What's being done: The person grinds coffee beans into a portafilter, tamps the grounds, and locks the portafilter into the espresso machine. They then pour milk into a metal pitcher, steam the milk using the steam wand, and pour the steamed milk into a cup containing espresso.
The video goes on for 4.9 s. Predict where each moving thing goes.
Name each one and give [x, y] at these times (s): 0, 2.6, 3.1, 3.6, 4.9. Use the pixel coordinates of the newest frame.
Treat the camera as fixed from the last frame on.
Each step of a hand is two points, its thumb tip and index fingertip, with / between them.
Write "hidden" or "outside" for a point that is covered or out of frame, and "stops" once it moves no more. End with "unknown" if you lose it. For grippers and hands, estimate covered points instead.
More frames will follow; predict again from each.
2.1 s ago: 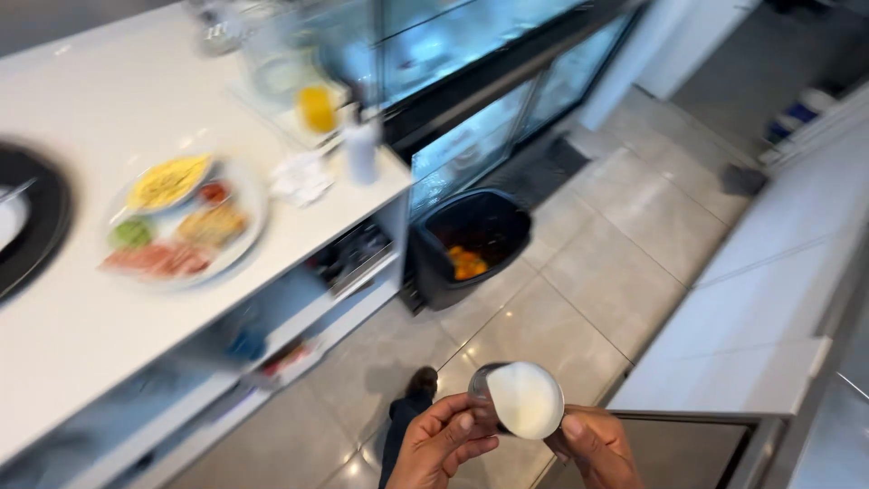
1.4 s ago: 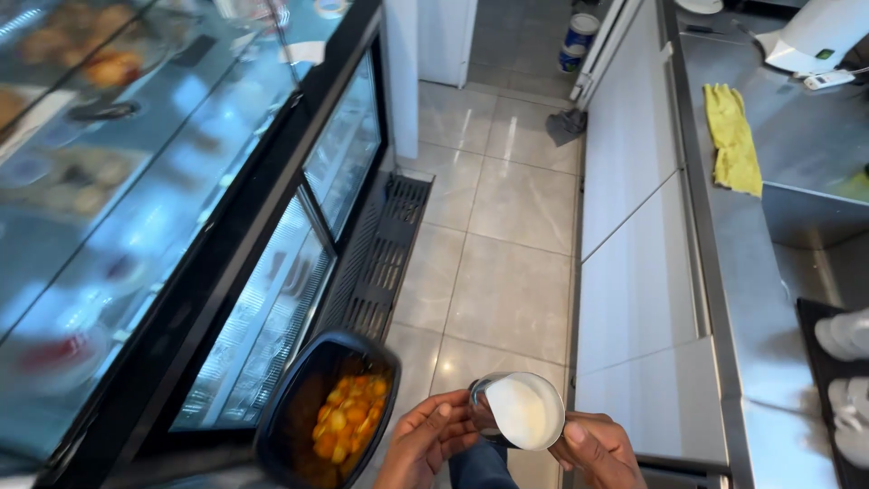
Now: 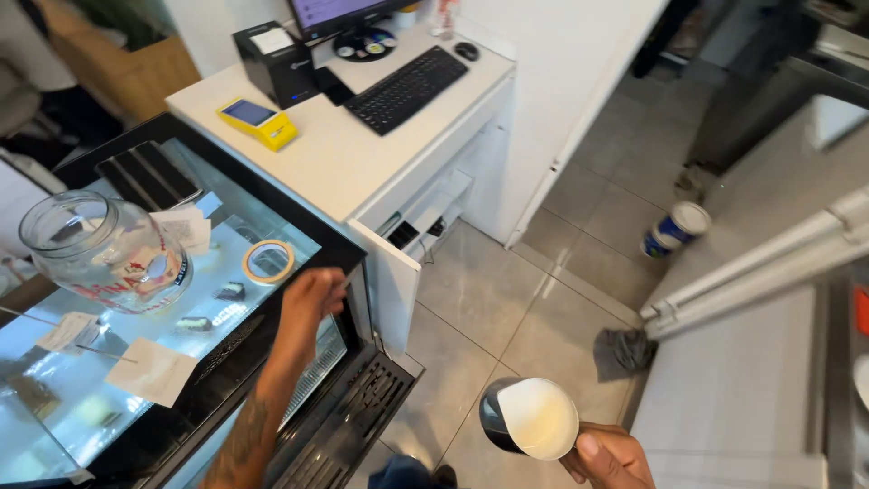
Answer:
steel milk pitcher: [531, 417] [422, 488] outside outside hidden
right hand: [591, 437]/[598, 476] [448, 441]/[470, 424] outside outside unknown

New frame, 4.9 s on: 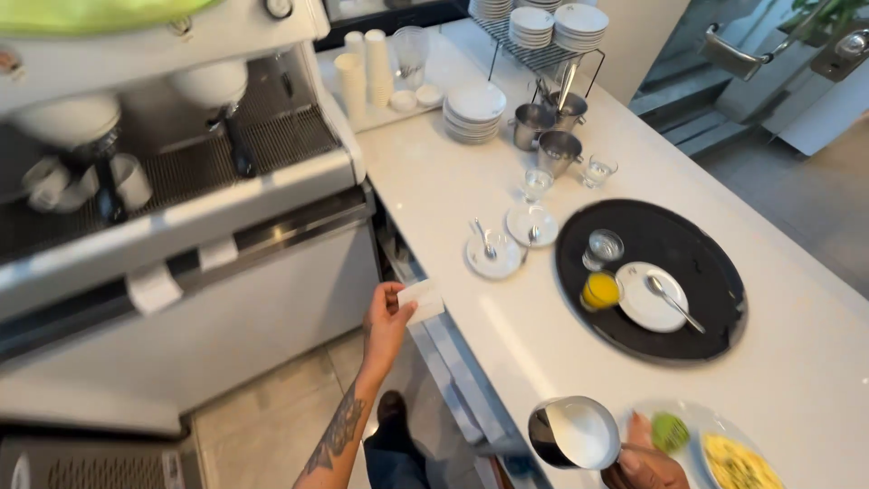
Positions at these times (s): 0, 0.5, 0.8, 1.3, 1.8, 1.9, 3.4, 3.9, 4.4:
steel milk pitcher: hidden hidden hidden [504, 279] [460, 253] [453, 248] hidden hidden hidden
white paper order ticket: [421, 300] [428, 186] [378, 218] [298, 238] [293, 235] [214, 260] stops
small white cup: hidden hidden hidden hidden hidden hidden hidden outside [23, 153]
left hand: [415, 306]/[404, 291] [425, 203]/[421, 181] [376, 230]/[360, 227] [287, 240]/[274, 249] [282, 241]/[263, 252] [283, 247]/[273, 258] outside outside outside

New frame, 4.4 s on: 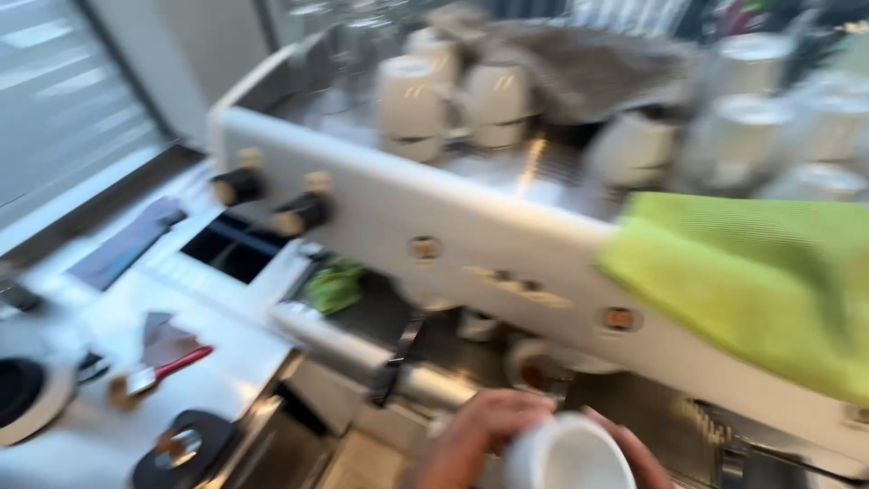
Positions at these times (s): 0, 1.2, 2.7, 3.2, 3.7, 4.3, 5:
small white cup: [570, 459] [335, 281] [370, 306] stops
small white cup: hidden hidden outside [650, 299] [429, 403] [364, 352] hidden
black hot water knob: [301, 213] [311, 213] [324, 235] stops
left hand: [517, 471]/[531, 409] [328, 286]/[327, 282] unknown

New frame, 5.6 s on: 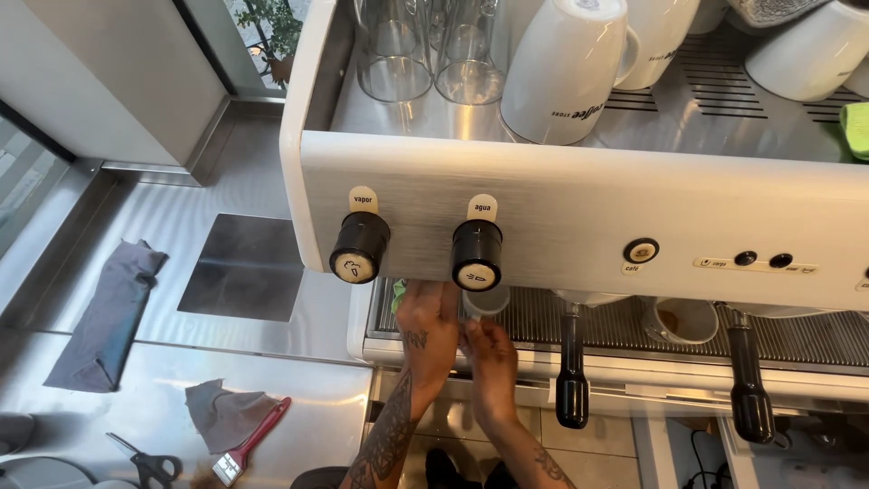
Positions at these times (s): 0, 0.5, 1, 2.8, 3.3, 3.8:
black hot water knob: [477, 255] [477, 255] [477, 255] [456, 233] hidden hidden
left hand: [449, 284]/[452, 281] [449, 291]/[451, 286] [457, 310]/[450, 299] [485, 270]/[501, 248] unknown
right hand: [474, 324]/[466, 326] [504, 299]/[503, 291] [519, 417]/[528, 405] unknown

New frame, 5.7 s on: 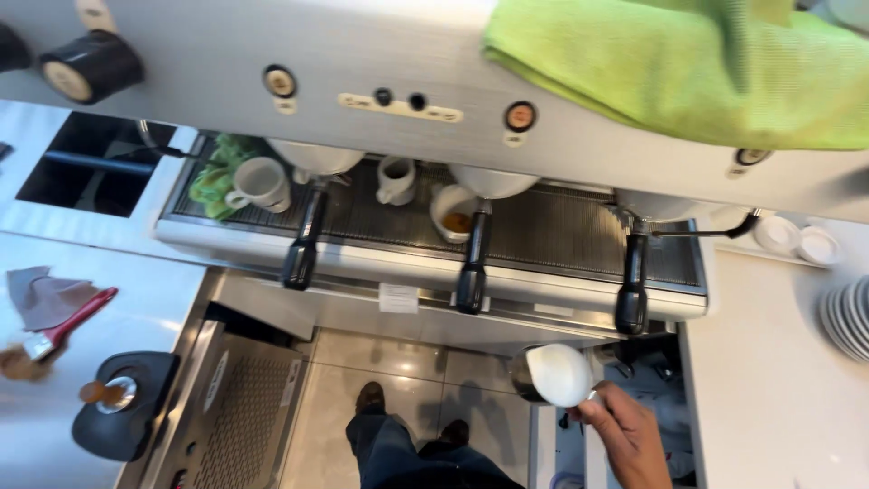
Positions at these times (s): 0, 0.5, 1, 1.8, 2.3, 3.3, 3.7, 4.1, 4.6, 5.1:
steel milk pitcher: [553, 375] [363, 291] [297, 204] [495, 227] [482, 204] [492, 186] [491, 177] [494, 190] [494, 187] [492, 175]
right hand: [586, 399]/[584, 410] [561, 380]/[553, 385] [555, 392]/[545, 400] [559, 365]/[554, 379] [577, 352]/[570, 360] [572, 349]/[564, 360] [574, 346]/[567, 358] [569, 344]/[560, 357] [564, 337]/[556, 349] [558, 310]/[550, 320]

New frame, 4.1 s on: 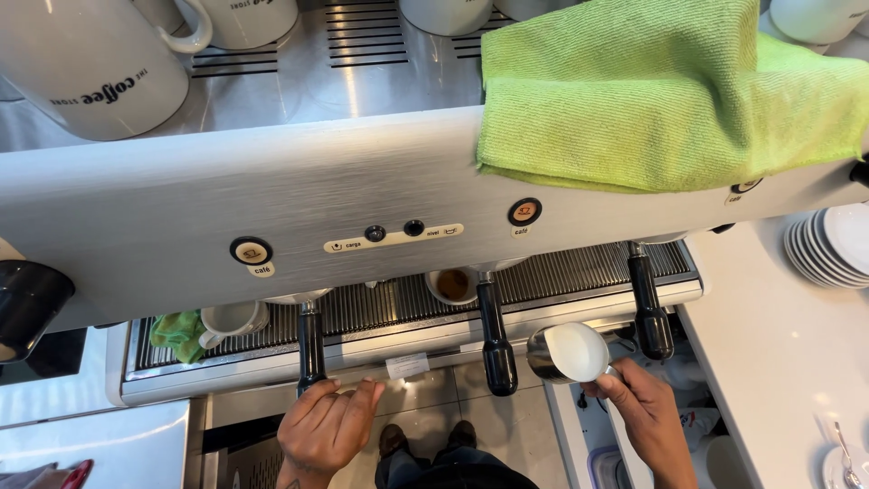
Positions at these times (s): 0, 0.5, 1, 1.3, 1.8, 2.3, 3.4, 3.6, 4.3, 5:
steel milk pitcher: [569, 353] [563, 345] [551, 317] [546, 318] [549, 327] [569, 361] stops
left hand: [378, 382]/[369, 376] [377, 383]/[366, 381] [374, 383]/[365, 379] [375, 384]/[365, 379] [375, 384]/[364, 381] [376, 384]/[365, 380] [385, 381]/[355, 419] stops
right hand: [602, 373]/[595, 385] [596, 368]/[589, 378] [580, 340]/[573, 350] [573, 341]/[566, 348] [578, 351]/[571, 359] [602, 384]/[594, 392] [610, 386]/[600, 393] [606, 386]/[600, 394] stops

